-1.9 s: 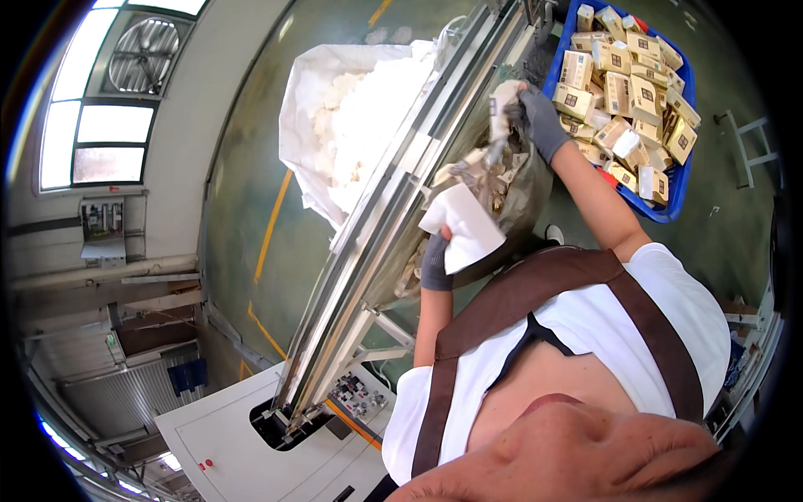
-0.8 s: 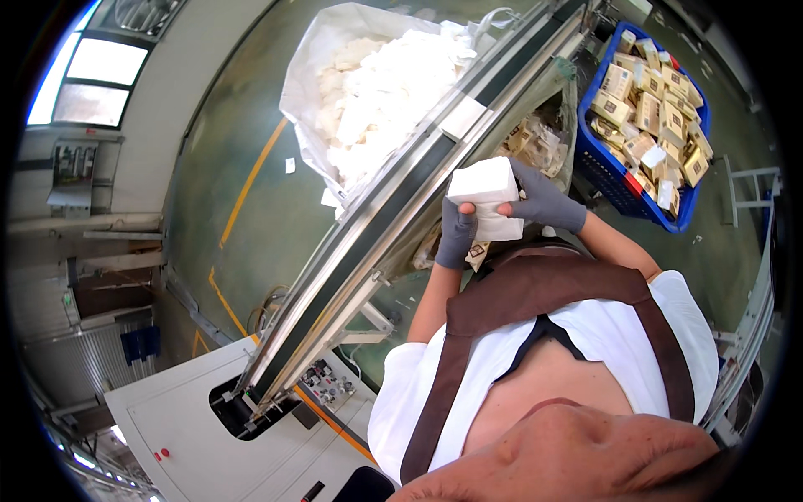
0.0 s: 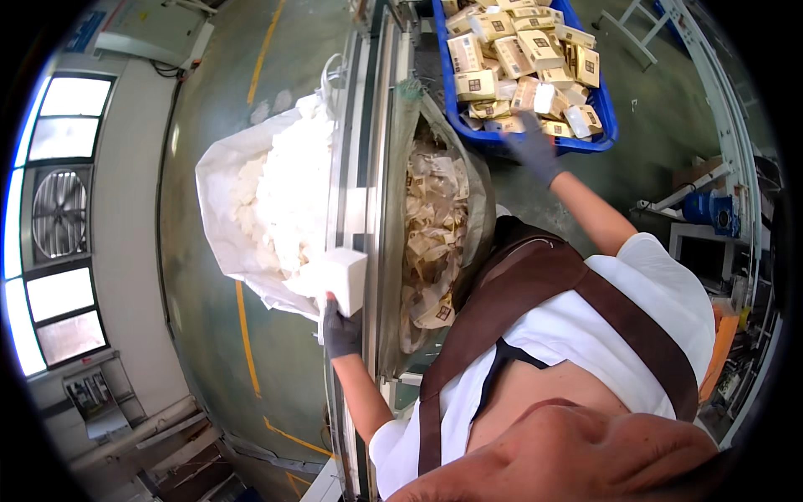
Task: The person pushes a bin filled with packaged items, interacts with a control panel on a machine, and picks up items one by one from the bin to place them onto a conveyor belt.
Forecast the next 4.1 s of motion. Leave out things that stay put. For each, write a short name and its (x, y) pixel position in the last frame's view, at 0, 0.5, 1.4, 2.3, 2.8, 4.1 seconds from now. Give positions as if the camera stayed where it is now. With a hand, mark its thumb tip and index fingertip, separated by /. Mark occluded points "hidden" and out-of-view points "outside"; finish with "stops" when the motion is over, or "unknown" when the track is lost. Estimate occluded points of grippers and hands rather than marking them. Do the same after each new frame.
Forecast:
white tissue stack: (341, 279) (358, 265) stops
tissue pack: (537, 98) (569, 98) (448, 253) (444, 186) (429, 170) (463, 185)
left hand: (341, 296)/(339, 284) (348, 273)/(351, 268) (458, 270)/(402, 243) (471, 210)/(424, 200) (427, 190)/(393, 183) (427, 288)/(424, 281)
right hand: (497, 140)/(510, 120) (561, 101)/(585, 91) (458, 249)/(450, 230) (464, 182)/(457, 139) (465, 130)/(459, 129) (472, 176)/(463, 176)

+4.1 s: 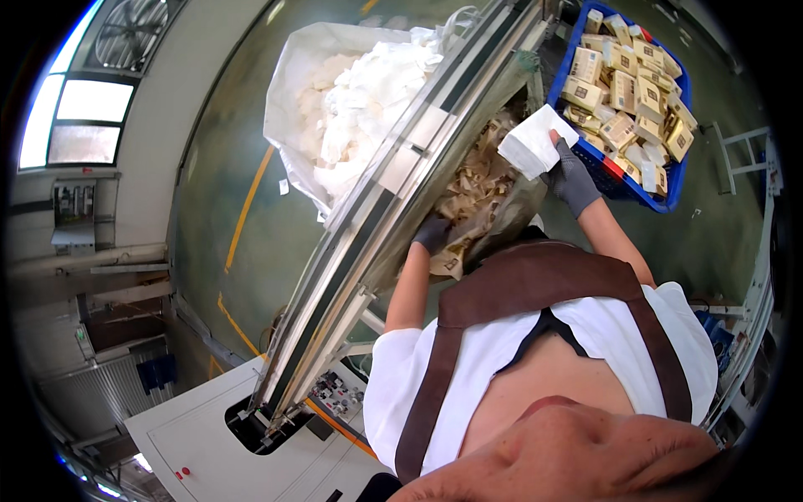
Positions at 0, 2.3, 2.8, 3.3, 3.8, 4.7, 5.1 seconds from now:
tissue pack: hidden (602, 87) (582, 144) (575, 172) (576, 170) (552, 153) (544, 181)
left hand: (451, 222)/(451, 217) (603, 101)/(564, 74) (578, 158)/(534, 133) (569, 184)/(519, 158) (574, 180)/(527, 157) (554, 181)/(526, 154) (563, 185)/(495, 157)
right hand: (554, 132)/(544, 131) (609, 74)/(608, 58) (589, 126)/(594, 116) (583, 152)/(586, 132) (584, 144)/(598, 135) (572, 129)/(533, 115) (564, 167)/(534, 142)

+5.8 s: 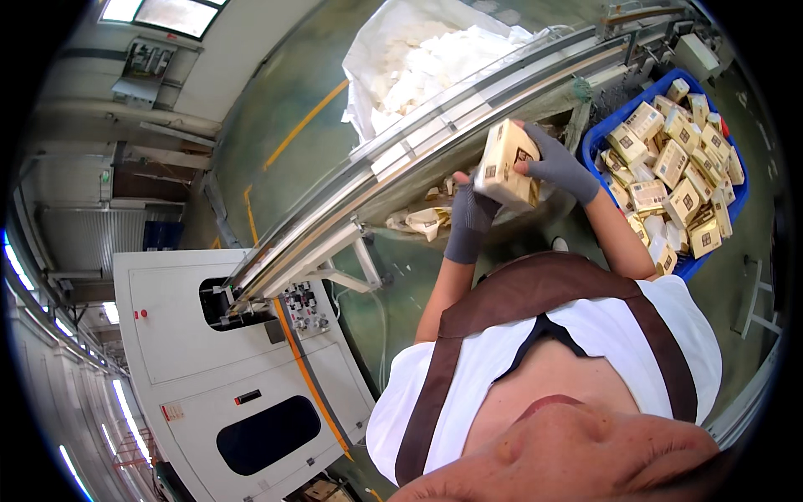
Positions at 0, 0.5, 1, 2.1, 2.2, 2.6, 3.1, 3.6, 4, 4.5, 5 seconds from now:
tissue pack: (507, 164) (502, 202) (463, 196) (439, 225) (440, 206) (572, 161) (602, 127) (546, 52) (516, 71) hidden hidden
tissue pack: (644, 120) (644, 120) (644, 120) (644, 120) (644, 120) (644, 120) (644, 120) (644, 120) (645, 114) (591, 95) (478, 145)
left hand: (470, 168)/(483, 156) (437, 189)/(446, 189) (480, 224)/(440, 216) (414, 234)/(440, 214) (432, 220)/(433, 193) (490, 177)/(482, 162) (503, 180)/(496, 180) (537, 51)/(543, 58) (502, 67)/(506, 70) (551, 58)/(561, 65) (446, 133)/(443, 135)
right hand: (514, 165)/(512, 123) (555, 109)/(548, 110) (473, 178)/(458, 172) (426, 216)/(418, 201) (453, 191)/(440, 179) (591, 158)/(581, 150) (629, 122)/(611, 117) (615, 67)/(622, 69) (647, 105)/(653, 100) (628, 96)/(623, 87) (596, 99)/(574, 88)

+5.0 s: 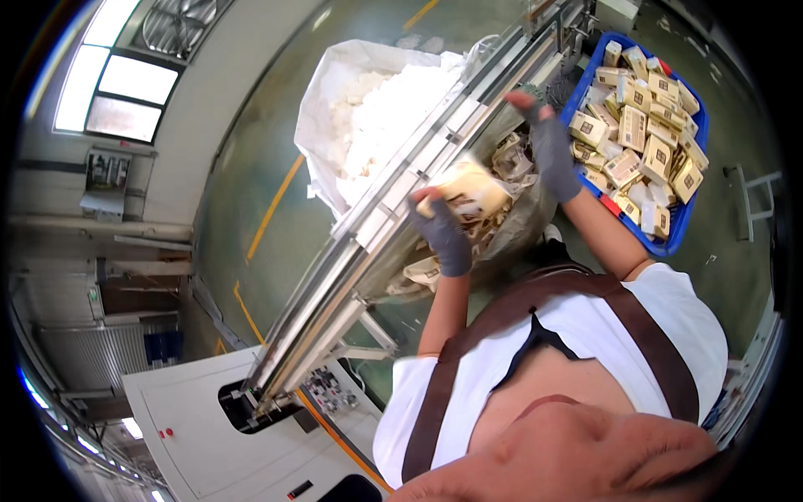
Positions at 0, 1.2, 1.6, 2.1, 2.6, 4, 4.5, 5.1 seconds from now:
tissue pack: (467, 192) (472, 205) (504, 216) (590, 129) (501, 48) hidden hidden hidden
tissue pack: hidden hidden hidden hidden hidden (384, 289) (372, 322) (412, 316)
left hand: (435, 192)/(430, 193) (455, 228)/(457, 189) (470, 201)/(483, 192) (488, 209)/(480, 206) (488, 48)/(493, 52) (382, 295)/(376, 297) (396, 330)/(358, 360) (382, 317)/(396, 293)
right hand: (564, 105)/(541, 102) (505, 193)/(508, 184) (513, 232)/(517, 198) (600, 129)/(593, 122) (561, 55)/(567, 56) (434, 175)/(411, 185) (391, 291)/(382, 274) (391, 293)/(384, 281)

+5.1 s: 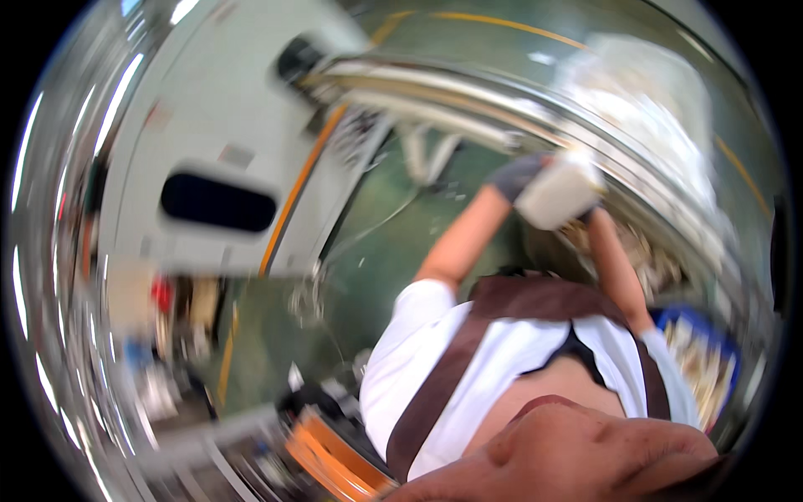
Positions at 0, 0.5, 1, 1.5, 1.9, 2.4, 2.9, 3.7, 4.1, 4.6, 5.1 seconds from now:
tissue pack: (560, 191) (614, 212) (696, 315) (717, 321) (757, 294) (735, 256) (745, 275) hidden hidden hidden hidden
tissue pack: hidden hidden hidden (700, 399) (700, 399) (695, 405) (737, 363) (673, 239) (655, 227) (672, 239) (690, 227)
left hand: (557, 160)/(572, 169) (606, 200)/(610, 202) (645, 262)/(650, 259) (642, 251)/(639, 245) (755, 280)/(748, 283) (737, 248)/(731, 251) (753, 256)/(748, 257) (678, 207)/(673, 216) (653, 229)/(655, 213) (658, 261)/(671, 221) (689, 237)/(680, 195)
right hand: (588, 165)/(587, 156) (615, 229)/(637, 211) (704, 321)/(705, 320) (728, 326)/(722, 320) (762, 306)/(758, 311) (690, 413)/(696, 418) (739, 373)/(738, 370) (693, 261)/(700, 242) (668, 254)/(675, 249) (666, 257)/(678, 246) (692, 253)/(699, 250)

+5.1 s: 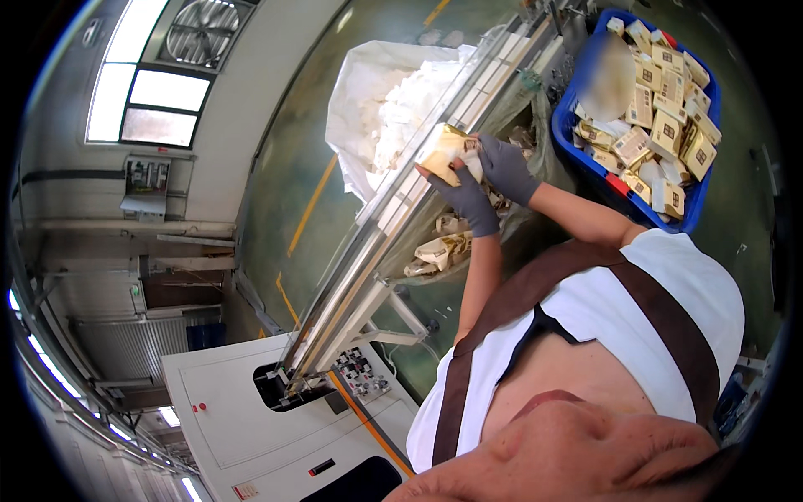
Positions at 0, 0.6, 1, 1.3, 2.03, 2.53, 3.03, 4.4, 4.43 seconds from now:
tissue pack: (449, 154) (495, 190) (475, 189) (491, 172) (539, 136) (543, 38) (526, 2) hidden hidden
tissue pack: (668, 59) (668, 59) (668, 59) (668, 59) (668, 59) (668, 59) (663, 57) (458, 138) (456, 140)
left hand: (457, 160)/(420, 164) (461, 183)/(493, 171) (465, 189)/(478, 171) (488, 190)/(469, 171) (466, 197)/(464, 202) (535, 43)/(537, 43) (517, 2)/(523, 3) (429, 140)/(432, 141) (426, 148)/(428, 145)
right hand: (478, 148)/(477, 134) (488, 160)/(479, 165) (501, 171)/(498, 165) (493, 200)/(500, 159) (569, 124)/(535, 115) (559, 37)/(561, 39) (671, 57)/(683, 61) (520, 93)/(511, 83) (503, 111)/(498, 100)

